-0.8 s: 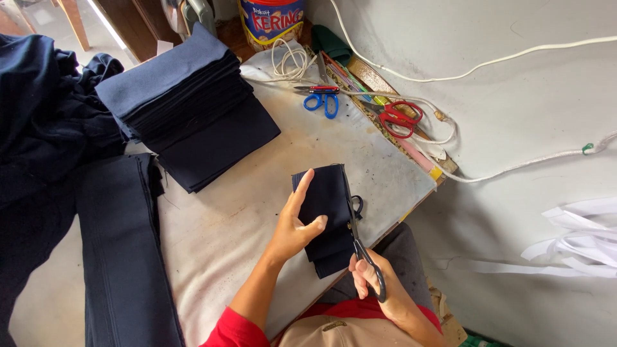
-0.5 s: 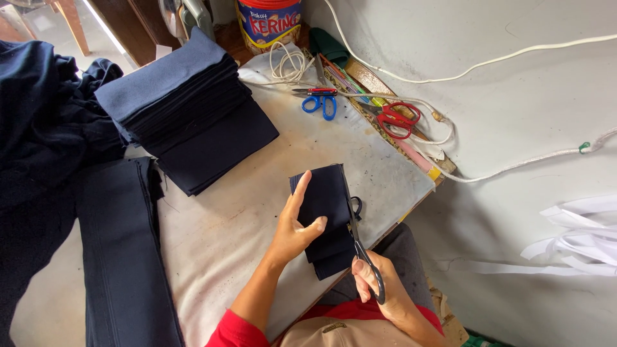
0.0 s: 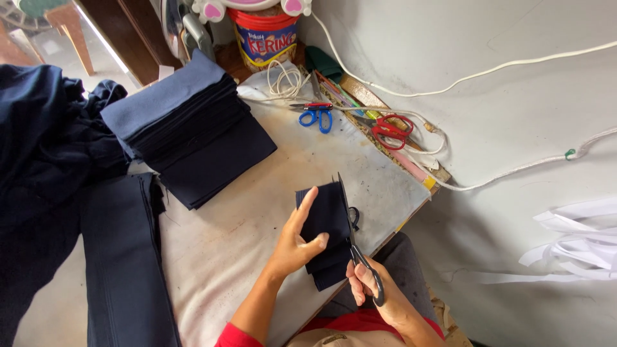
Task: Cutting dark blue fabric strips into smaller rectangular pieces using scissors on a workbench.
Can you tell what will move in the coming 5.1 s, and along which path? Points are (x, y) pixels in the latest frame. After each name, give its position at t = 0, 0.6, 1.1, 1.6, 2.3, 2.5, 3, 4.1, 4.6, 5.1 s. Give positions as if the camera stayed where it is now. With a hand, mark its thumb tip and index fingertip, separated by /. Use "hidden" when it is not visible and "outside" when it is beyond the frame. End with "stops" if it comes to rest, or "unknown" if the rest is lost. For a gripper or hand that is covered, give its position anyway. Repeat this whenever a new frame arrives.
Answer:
large black tailor's scissors: (352, 242) (357, 239) (354, 239) (361, 153) (363, 148) stops
small dark blue fabric piece: (327, 231) (331, 233) (329, 231) (308, 223) (291, 216) (294, 218) (307, 209) (325, 191) (331, 205) (336, 213)
thin dark blue fabric trimming: (354, 218) (354, 218) (354, 218) (354, 218) (383, 295) hidden hidden hidden hidden hidden
left hand: (322, 235)/(316, 191) (325, 239)/(321, 192) (322, 237)/(316, 191) (293, 213)/(271, 176) (266, 201)/(240, 169) (268, 200)/(251, 170) (303, 204)/(294, 186) (305, 191)/(322, 178) (319, 204)/(325, 195) (330, 218)/(333, 202)
right hand: (356, 264)/(347, 276) (358, 260)/(356, 280) (351, 257)/(354, 279) (375, 183)/(376, 165) (384, 271)/(380, 260) (352, 264)/(349, 265) (320, 209)/(317, 186) (327, 186)/(331, 181) (346, 199)/(351, 199) (341, 211)/(345, 202)

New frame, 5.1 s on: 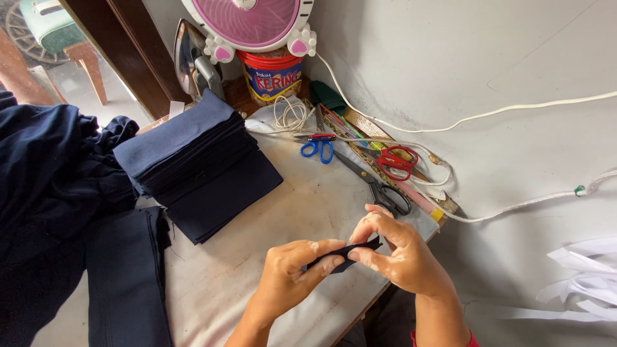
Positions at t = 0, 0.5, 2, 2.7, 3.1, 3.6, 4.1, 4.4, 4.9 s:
large black tailor's scissors: (370, 180) (370, 180) (369, 177) (347, 246) (352, 252) (351, 254) (352, 258) (374, 226) (372, 197)
small dark blue fabric piece: (345, 256) (308, 243) (289, 246) (282, 246) (282, 245) (282, 246) (283, 246) (282, 246) (290, 243)
left hand: (340, 262)/(342, 245) (253, 224)/(246, 204) (333, 239)/(331, 229) (328, 229)/(329, 227) (323, 228)/(329, 227) (323, 234)/(326, 229) (327, 235)/(331, 233) (319, 230)/(325, 229) (302, 237)/(294, 218)
right hand: (350, 252)/(354, 244) (346, 239)/(355, 238) (375, 203)/(375, 198) (354, 269)/(366, 280) (347, 305)/(370, 284) (345, 306)/(371, 284) (346, 307)/(375, 297) (367, 258)/(390, 256) (318, 217)/(314, 215)

